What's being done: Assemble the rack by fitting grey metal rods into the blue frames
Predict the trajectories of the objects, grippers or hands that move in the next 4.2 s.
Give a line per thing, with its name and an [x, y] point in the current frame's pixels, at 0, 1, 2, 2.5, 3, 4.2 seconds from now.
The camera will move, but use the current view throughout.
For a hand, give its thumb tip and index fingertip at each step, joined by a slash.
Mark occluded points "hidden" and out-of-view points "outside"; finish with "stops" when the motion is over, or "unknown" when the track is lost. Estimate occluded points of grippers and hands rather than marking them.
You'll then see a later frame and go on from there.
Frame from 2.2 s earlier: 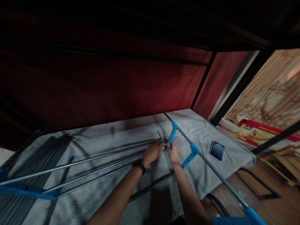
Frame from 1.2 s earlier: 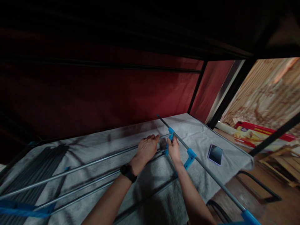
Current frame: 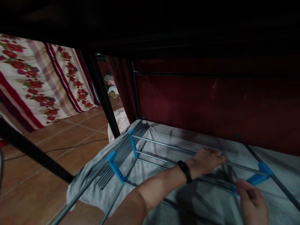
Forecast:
rack side frame with blue brackets: [286, 194] [237, 181] stops
left hand: [216, 160]/[222, 160] [135, 140]/[133, 137] [135, 138]/[136, 135] [136, 141]/[134, 136] unknown
right hand: [237, 185]/[238, 183] [221, 164]/[222, 165] [223, 166]/[224, 166] [222, 165]/[222, 165] [186, 183]/[183, 176] [185, 178]/[182, 175]

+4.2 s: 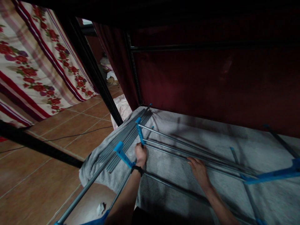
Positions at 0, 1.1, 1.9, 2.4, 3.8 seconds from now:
grey metal rod: [190, 146] [190, 146] [194, 138] [190, 135] [187, 136]
rack side frame with blue brackets: [277, 203] [277, 203] outside outside outside
rack side frame with blue brackets: [124, 156] [149, 163] stops
left hand: [143, 147]/[145, 146] [143, 146]/[142, 143] [191, 140]/[200, 139] [189, 139]/[199, 135] [187, 139]/[198, 137]
right hand: [189, 163]/[186, 160] [201, 169]/[196, 161] [282, 170]/[287, 163] [278, 166]/[286, 157] [272, 163]/[280, 154]

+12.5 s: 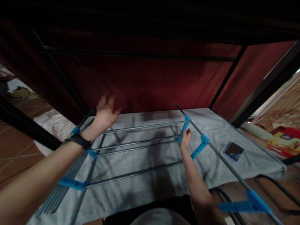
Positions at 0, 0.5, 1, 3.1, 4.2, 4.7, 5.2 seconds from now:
rack side frame with blue brackets: [199, 149] [198, 149] hidden [193, 150] stops
rack side frame with blue brackets: [70, 182] [70, 182] [60, 181] [53, 178] [50, 178] [58, 174] [63, 170]
left hand: [123, 111]/[114, 98] [111, 158]/[105, 155] [97, 160]/[94, 155] [94, 155]/[86, 147] [96, 155]/[90, 148] [96, 150]/[95, 146] [96, 150]/[96, 147]
right hand: [184, 132]/[187, 129] [178, 143]/[182, 139] unknown

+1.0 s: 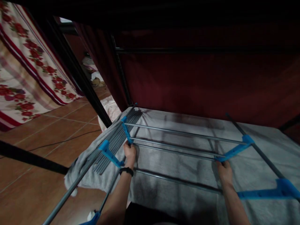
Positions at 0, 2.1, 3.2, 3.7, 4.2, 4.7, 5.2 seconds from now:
grey metal rod: [173, 146] [173, 146] [173, 145] [172, 143] [170, 140] [168, 141] [168, 141]
rack side frame with blue brackets: [112, 156] [109, 154] [107, 152] [112, 151] [115, 148] [116, 147] [124, 143]
left hand: [132, 145]/[131, 140] [131, 141]/[128, 132] [132, 141]/[129, 134] [134, 137]/[133, 133] [134, 137]/[133, 134] [134, 136]/[133, 135] [135, 137]/[132, 138]

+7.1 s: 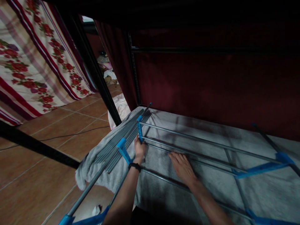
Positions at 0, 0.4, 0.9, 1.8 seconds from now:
left hand: [142, 143]/[141, 135] [142, 146]/[143, 144] stops
right hand: [175, 161]/[169, 154] [185, 161]/[183, 156] stops

